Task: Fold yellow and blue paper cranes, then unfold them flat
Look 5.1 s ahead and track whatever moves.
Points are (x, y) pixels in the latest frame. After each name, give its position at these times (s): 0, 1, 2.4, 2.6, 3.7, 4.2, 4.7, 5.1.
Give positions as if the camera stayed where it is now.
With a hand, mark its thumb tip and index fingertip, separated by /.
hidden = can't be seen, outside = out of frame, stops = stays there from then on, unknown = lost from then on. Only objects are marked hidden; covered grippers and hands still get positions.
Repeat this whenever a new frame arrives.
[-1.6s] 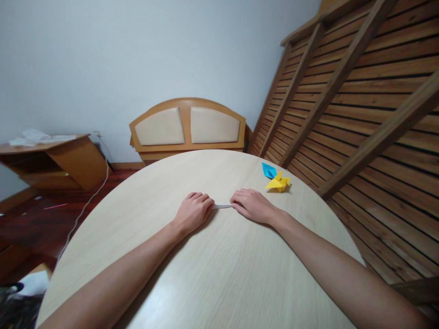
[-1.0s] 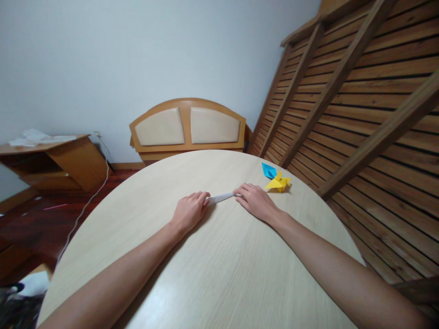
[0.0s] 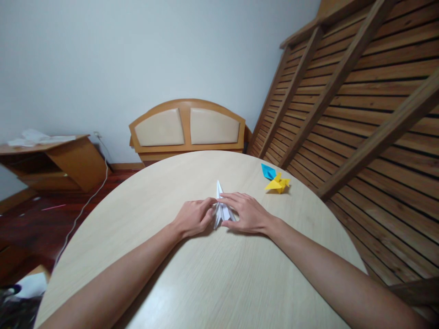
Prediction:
white folding paper: (221, 208) (246, 184) (254, 184) (254, 184) (252, 180) (219, 199) (220, 203) (225, 215)
left hand: (213, 210)/(216, 205) (208, 205)/(211, 202) (214, 216)/(219, 204) (214, 216)/(219, 205) (214, 215)/(218, 205) (213, 207)/(215, 193) (219, 220)/(215, 214) (219, 225)/(219, 217)
right hand: (222, 225)/(216, 201) (244, 196)/(238, 195) (227, 219)/(220, 202) (227, 219)/(220, 202) (240, 197)/(241, 189) (224, 223)/(210, 219) (231, 205)/(222, 197) (234, 202)/(228, 195)

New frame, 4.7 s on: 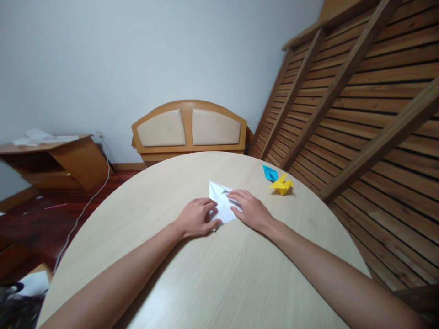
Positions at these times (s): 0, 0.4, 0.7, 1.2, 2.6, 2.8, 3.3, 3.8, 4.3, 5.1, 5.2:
white folding paper: (222, 204) (227, 216) (230, 224) (230, 224) (235, 218) (236, 218) (234, 219) (232, 219) (230, 218) (224, 221) (223, 221)
left hand: (220, 221)/(217, 215) (220, 226)/(221, 219) (224, 235)/(223, 223) (220, 234)/(226, 215) (213, 233)/(226, 227) (215, 235)/(223, 227) (218, 223)/(217, 216) (210, 209)/(212, 206) (209, 208)/(211, 202) (197, 192)/(199, 190) (196, 191)/(197, 189)
right hand: (233, 206)/(224, 198) (235, 204)/(229, 196) (231, 206)/(227, 196) (234, 203)/(231, 203) (246, 184)/(244, 186) (245, 185)/(243, 186) (243, 188)/(243, 186) (243, 189)/(242, 189) stops

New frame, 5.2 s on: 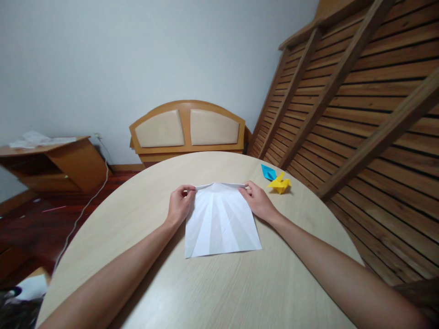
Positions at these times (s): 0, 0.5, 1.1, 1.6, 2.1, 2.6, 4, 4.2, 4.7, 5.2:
white folding paper: (222, 220) (230, 222) (229, 235) (227, 235) (222, 227) (222, 228) (218, 223) stops
yellow paper crane: (280, 184) (280, 184) (280, 184) (280, 184) (280, 184) (278, 184) (220, 197) (220, 199) (219, 197) (217, 197)
left hand: (195, 191)/(195, 189) (199, 198)/(206, 198) (204, 199)/(210, 198) (200, 201)/(207, 200) (196, 198)/(199, 190) (219, 224)/(219, 203) (217, 205)/(219, 202) (218, 207)/(221, 204) (217, 205)/(219, 205) (219, 209)/(221, 202)
right hand: (239, 188)/(240, 190) (241, 194)/(240, 180) (231, 199)/(228, 201) (239, 200)/(234, 205) (255, 183)/(250, 182) (280, 180)/(286, 167) (224, 203)/(226, 185) (225, 199)/(228, 186) (224, 199)/(229, 198) (221, 207)/(217, 198)

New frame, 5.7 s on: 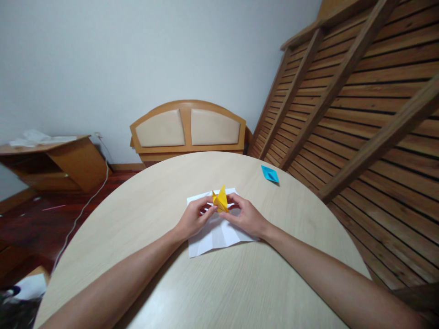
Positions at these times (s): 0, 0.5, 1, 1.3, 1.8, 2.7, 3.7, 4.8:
yellow paper crane: (220, 200) (219, 201) (223, 208) (223, 207) (224, 204) (218, 203) (215, 195) (219, 199)
left hand: (218, 207)/(221, 206) (215, 206)/(218, 207) (218, 212)/(221, 213) (218, 212)/(223, 213) (218, 211)/(222, 210) (207, 201)/(210, 200) (213, 199)/(211, 196) (214, 200)/(214, 197)
right hand: (219, 214)/(217, 202) (223, 209)/(226, 201) (227, 205)/(224, 200) (227, 207)/(225, 204) (227, 204)/(225, 204) (226, 206)/(222, 202) (224, 207)/(217, 204) (229, 201)/(223, 198)

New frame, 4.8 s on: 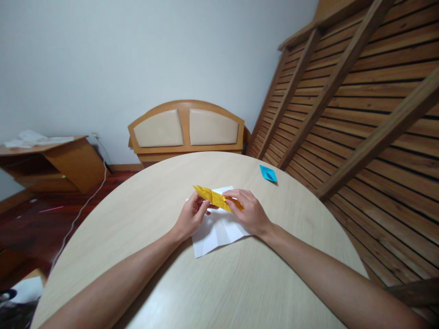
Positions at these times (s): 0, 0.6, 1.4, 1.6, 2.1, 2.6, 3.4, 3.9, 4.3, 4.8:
yellow paper crane: (217, 199) (217, 202) (216, 199) (215, 198) (219, 197) (219, 201) (218, 202) (216, 201) (215, 197) (219, 189)
right hand: (227, 201)/(221, 198) (226, 207)/(220, 199) (224, 208)/(221, 202) (217, 219)/(218, 202) (230, 197)/(227, 194) (220, 214)/(221, 194) (234, 198)/(226, 198) (221, 213)/(220, 199) (224, 208)/(220, 205) (231, 198)/(230, 196)

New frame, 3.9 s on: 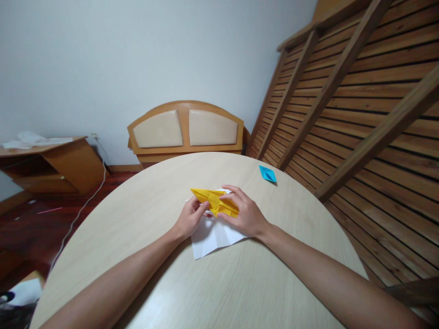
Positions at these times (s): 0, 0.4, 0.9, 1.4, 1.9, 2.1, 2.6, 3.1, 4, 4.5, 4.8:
yellow paper crane: (215, 202) (214, 198) (218, 190) (225, 194) (223, 210) (224, 211) (208, 195) (209, 199) (214, 199) (223, 205) (222, 201)
left hand: (212, 201)/(214, 199) (213, 206)/(216, 200) (208, 195)/(214, 194) (184, 189)/(202, 180) (217, 217)/(225, 202) (221, 214)/(225, 208) (210, 196)/(210, 197) (214, 203)/(213, 203) (213, 200)/(212, 199) (203, 192)/(205, 192) unknown
right hand: (220, 214)/(219, 200) (223, 209)/(219, 206) (230, 199)/(229, 197) (235, 211)/(225, 206) (236, 204)/(237, 207) (232, 196)/(233, 198) (221, 210)/(220, 203) (222, 208)/(215, 197) (235, 204)/(228, 206) (240, 200)/(239, 204) (238, 199)/(239, 192)

